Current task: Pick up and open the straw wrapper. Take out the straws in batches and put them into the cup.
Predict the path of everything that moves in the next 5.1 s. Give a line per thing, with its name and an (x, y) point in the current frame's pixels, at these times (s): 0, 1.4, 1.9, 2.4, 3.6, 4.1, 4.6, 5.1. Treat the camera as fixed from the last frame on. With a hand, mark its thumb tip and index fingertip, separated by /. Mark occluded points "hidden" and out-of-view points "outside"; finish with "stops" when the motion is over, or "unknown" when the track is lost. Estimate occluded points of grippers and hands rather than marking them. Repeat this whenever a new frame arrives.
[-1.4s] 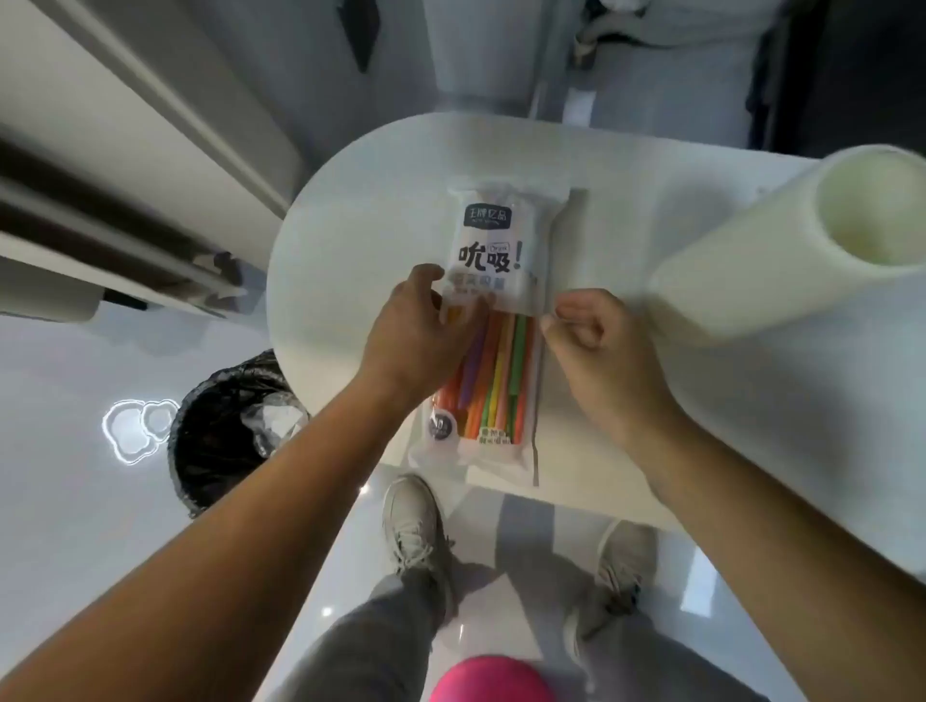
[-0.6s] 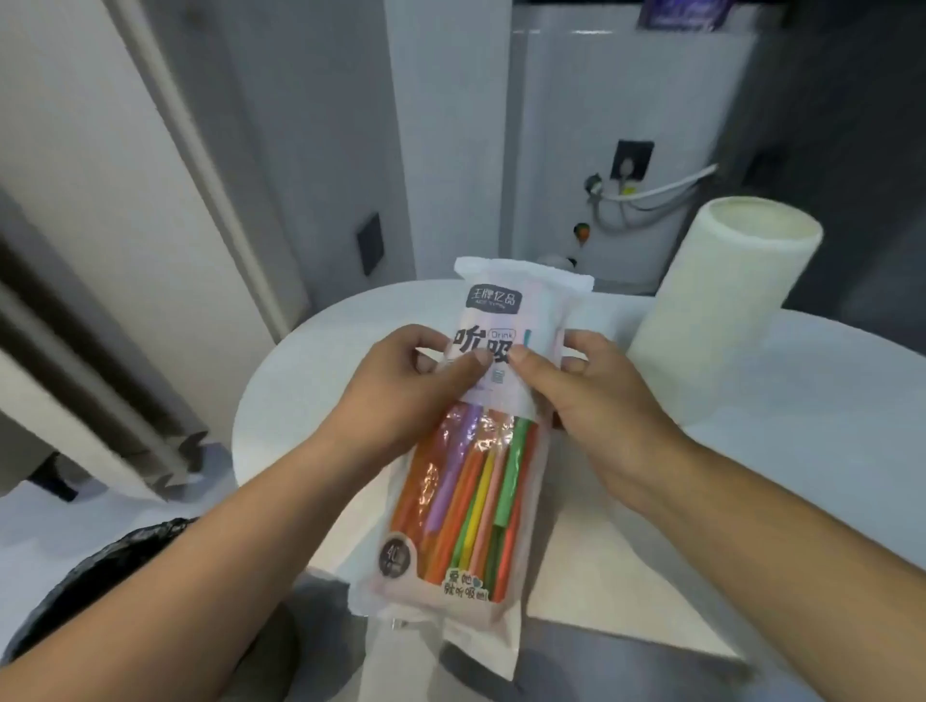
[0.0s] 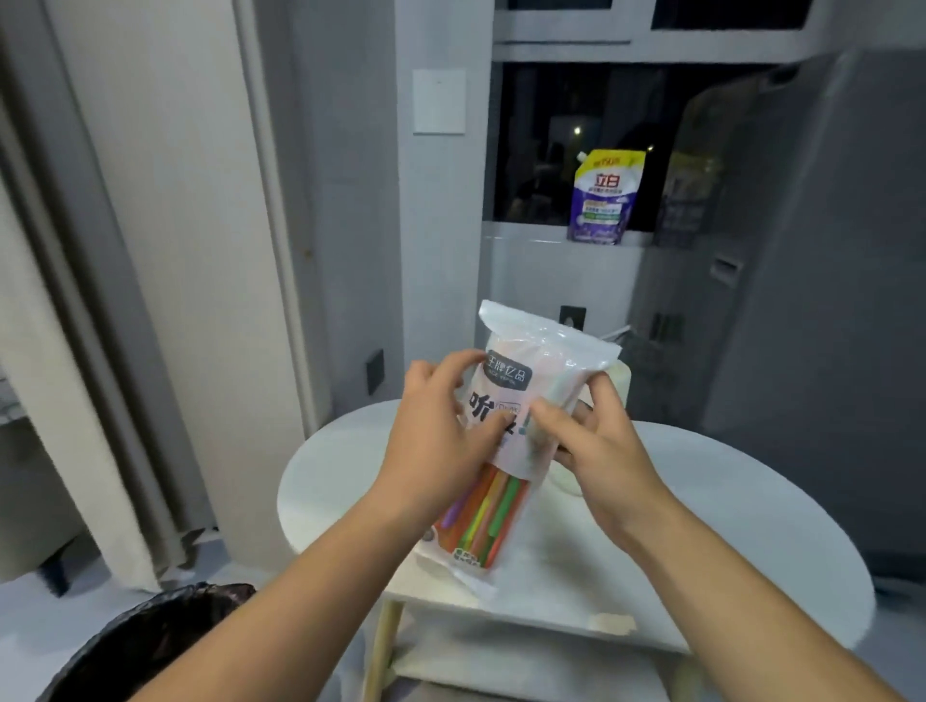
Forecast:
white plastic straw package: (506, 441) (498, 436) (494, 426) (497, 435) (464, 429) (471, 384) (427, 397) (414, 425)
left hand: (508, 411)/(491, 351) (507, 442)/(502, 453) (502, 448)/(500, 466) (481, 431)/(485, 449) (454, 405)/(519, 432) (542, 413)/(532, 396) (495, 412)/(499, 406) (478, 420)/(482, 416)
right hand: (532, 402)/(543, 368) (503, 433)/(493, 449) (504, 442)/(499, 457) (514, 430)/(511, 448) (554, 450)/(541, 429) (602, 444)/(554, 445) (585, 438)/(553, 460) (566, 443)/(561, 445)

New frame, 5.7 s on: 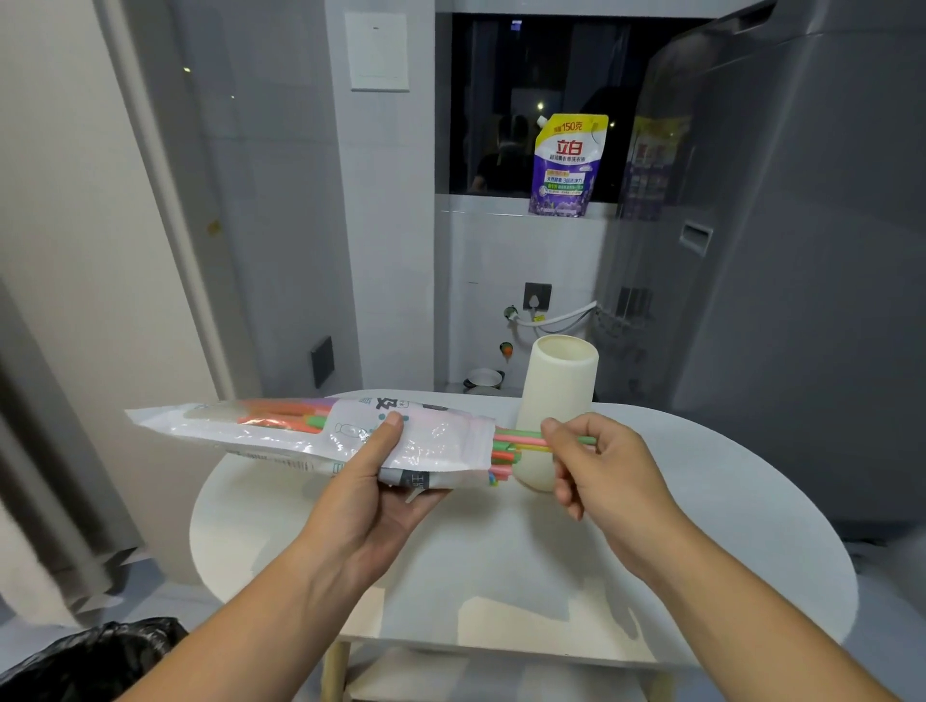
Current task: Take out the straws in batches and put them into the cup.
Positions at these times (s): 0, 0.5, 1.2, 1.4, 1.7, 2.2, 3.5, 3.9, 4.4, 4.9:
white plastic straw package: (326, 439) (318, 438) (289, 438) (286, 437) (293, 434) (340, 438) (343, 437) (345, 435) (333, 437) (330, 436)
green, orange, pink and yellow straw bunch: (521, 440) (526, 430) (543, 390) (593, 371) (683, 320) (652, 307) (556, 334) stops
left hand: (408, 417)/(413, 409) (405, 415)/(412, 408) (370, 405)/(377, 400) (365, 401)/(373, 397) (373, 401)/(379, 396) (414, 413)/(419, 409) (418, 420)/(425, 415) (424, 424)/(435, 417) (417, 421)/(424, 413) (414, 420)/(420, 412)
right hand: (545, 419)/(551, 451) (525, 403)/(528, 434) (583, 360)/(561, 383) (638, 334)/(614, 365) (730, 279)/(705, 312) (665, 265)/(655, 311) (559, 362)/(562, 400) (518, 440)/(510, 447) (530, 427)/(529, 424) (530, 426)/(532, 422)

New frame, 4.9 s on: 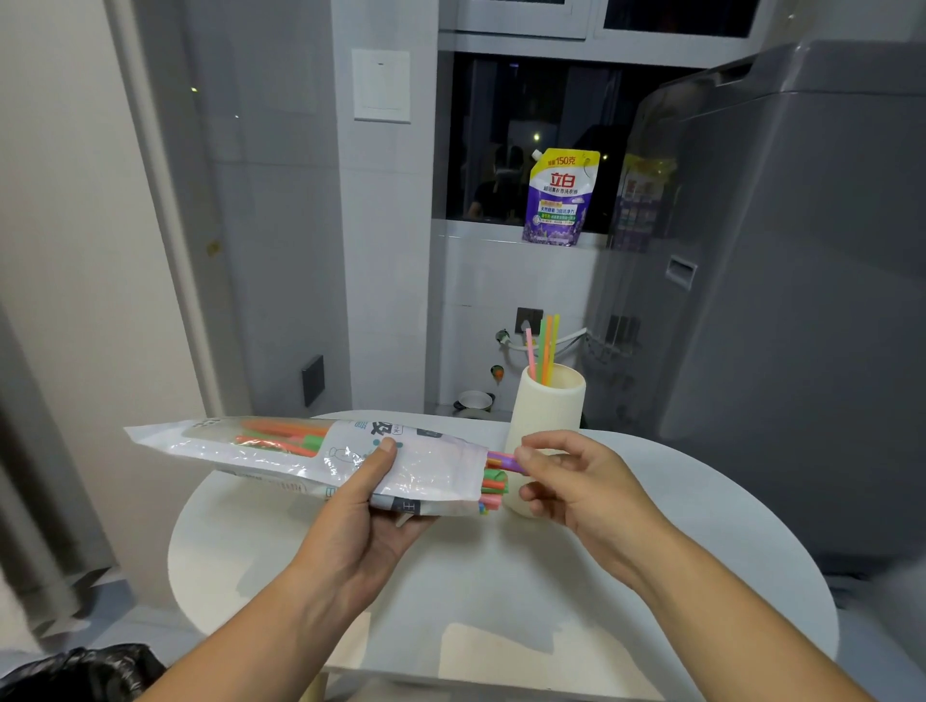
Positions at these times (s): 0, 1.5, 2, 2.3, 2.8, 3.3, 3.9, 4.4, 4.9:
white plastic straw package: (318, 459) (284, 456) (275, 455) (298, 453) (322, 456) (332, 457) (328, 450) stops
purple, pink, red and orange straw bunch: (503, 462) (539, 406) (631, 376) (698, 336) (623, 326) (569, 370) stops
left hand: (403, 445)/(409, 436) (367, 424)/(369, 415) (358, 418)/(363, 414) (380, 425)/(379, 416) (399, 434)/(403, 426) (410, 438)/(415, 431) (411, 438)/(419, 427) (415, 444)/(420, 433) (408, 442)/(413, 426)
right hand: (517, 454)/(519, 449) (582, 377)/(559, 390) (676, 347)/(656, 365) (734, 304)/(708, 324) (631, 287)/(625, 316) (555, 346)/(565, 360) (527, 422)/(515, 449) (517, 453)/(507, 461) (523, 461)/(518, 458)

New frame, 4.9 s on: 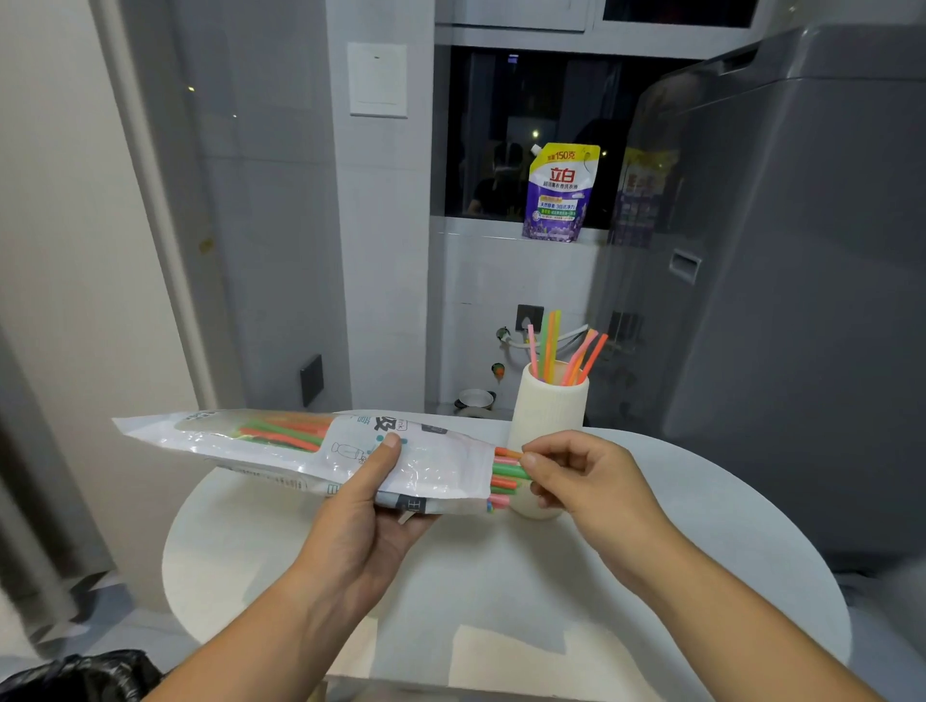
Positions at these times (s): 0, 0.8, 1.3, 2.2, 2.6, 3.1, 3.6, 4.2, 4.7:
white plastic straw package: (318, 453) (322, 455) (310, 454) (300, 455) (288, 455) (310, 452) (322, 454) stops
orange, green and pink straw bunch: (508, 466) (511, 465) (515, 455) (526, 430) (594, 404) (701, 335) (672, 312) (685, 305) (648, 303)
left hand: (406, 443)/(411, 426) (413, 443)/(414, 428) (401, 433)/(401, 420) (389, 433)/(392, 420) (376, 427)/(378, 417) (393, 430)/(394, 421) (407, 434)/(407, 423) stops
right hand: (525, 461)/(521, 458) (521, 448)/(522, 454) (557, 419)/(547, 432) (557, 401)/(539, 417) (634, 365)/(613, 389) (749, 295)/(728, 322) (698, 267)/(684, 300) (716, 259)/(708, 291) (662, 249)/(660, 289)

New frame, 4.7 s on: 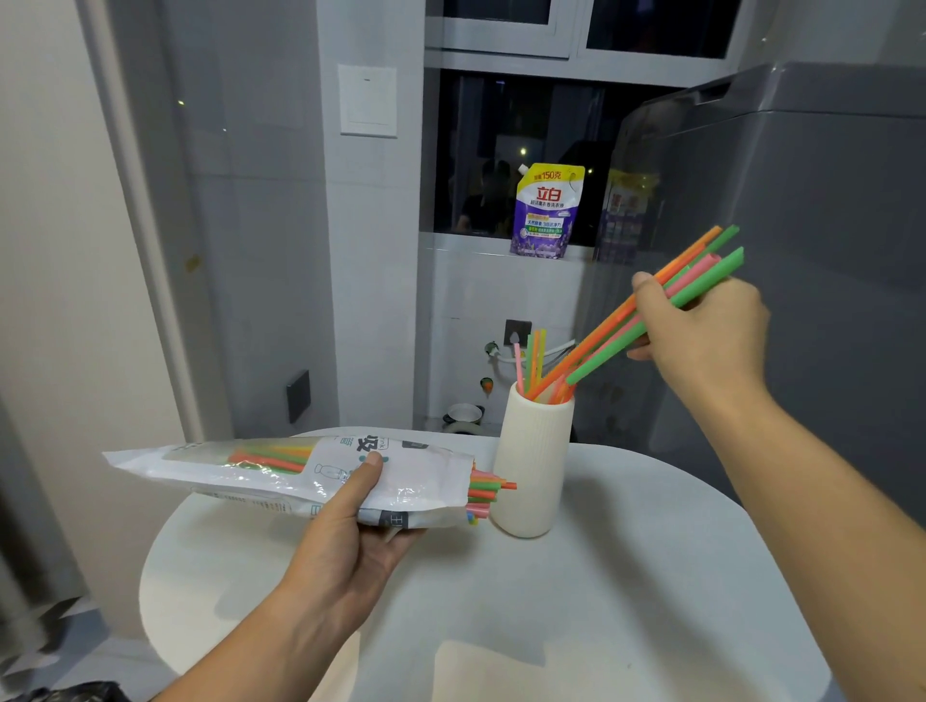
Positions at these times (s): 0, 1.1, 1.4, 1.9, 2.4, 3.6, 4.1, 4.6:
orange, green and pink straw bunch: (629, 326) (541, 381) (541, 381) (541, 381) (541, 381) hidden hidden hidden
green, blue, red and orange straw bunch: hidden hidden hidden (490, 490) (483, 479) (494, 470) (501, 461) (499, 464)
right hand: (642, 273)/(641, 312) (548, 315)/(579, 313) (586, 328)/(588, 344) (492, 475)/(490, 484) (499, 478)/(502, 453) (534, 443)/(530, 454) (538, 441)/(541, 448) (540, 435)/(532, 441)

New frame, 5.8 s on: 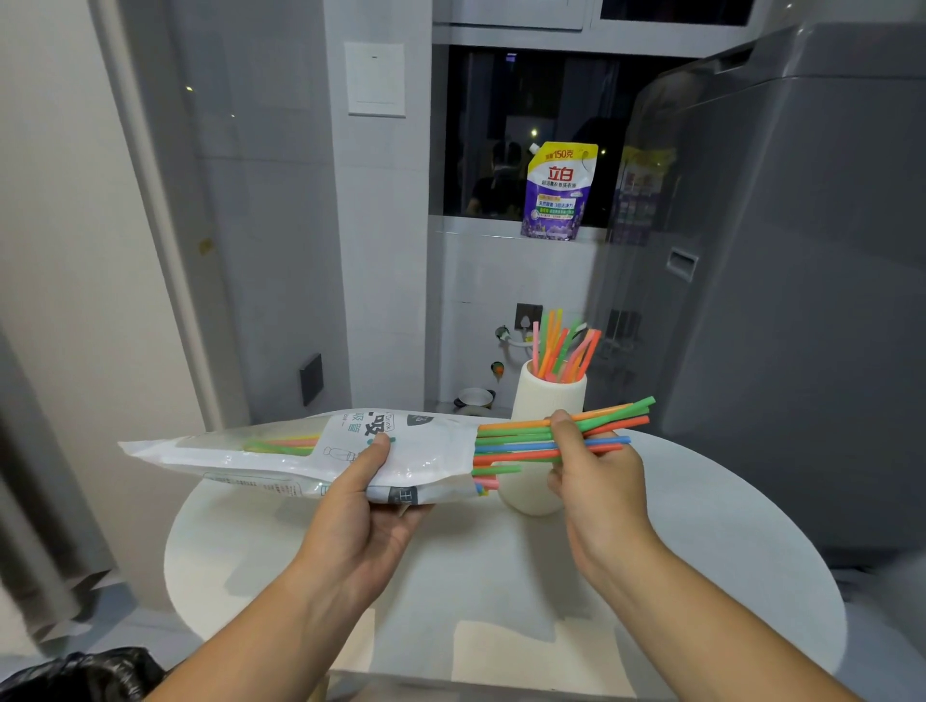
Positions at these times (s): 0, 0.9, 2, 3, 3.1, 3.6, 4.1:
green, blue, red and orange straw bunch: (521, 440) (526, 441) (567, 412) (723, 325) (720, 316) (669, 299) (618, 302)
right hand: (557, 412)/(551, 427) (552, 418)/(550, 433) (613, 373)/(599, 390) (772, 280)/(762, 302) (757, 270)/(743, 298) (690, 249)/(681, 277) (622, 255)/(629, 277)

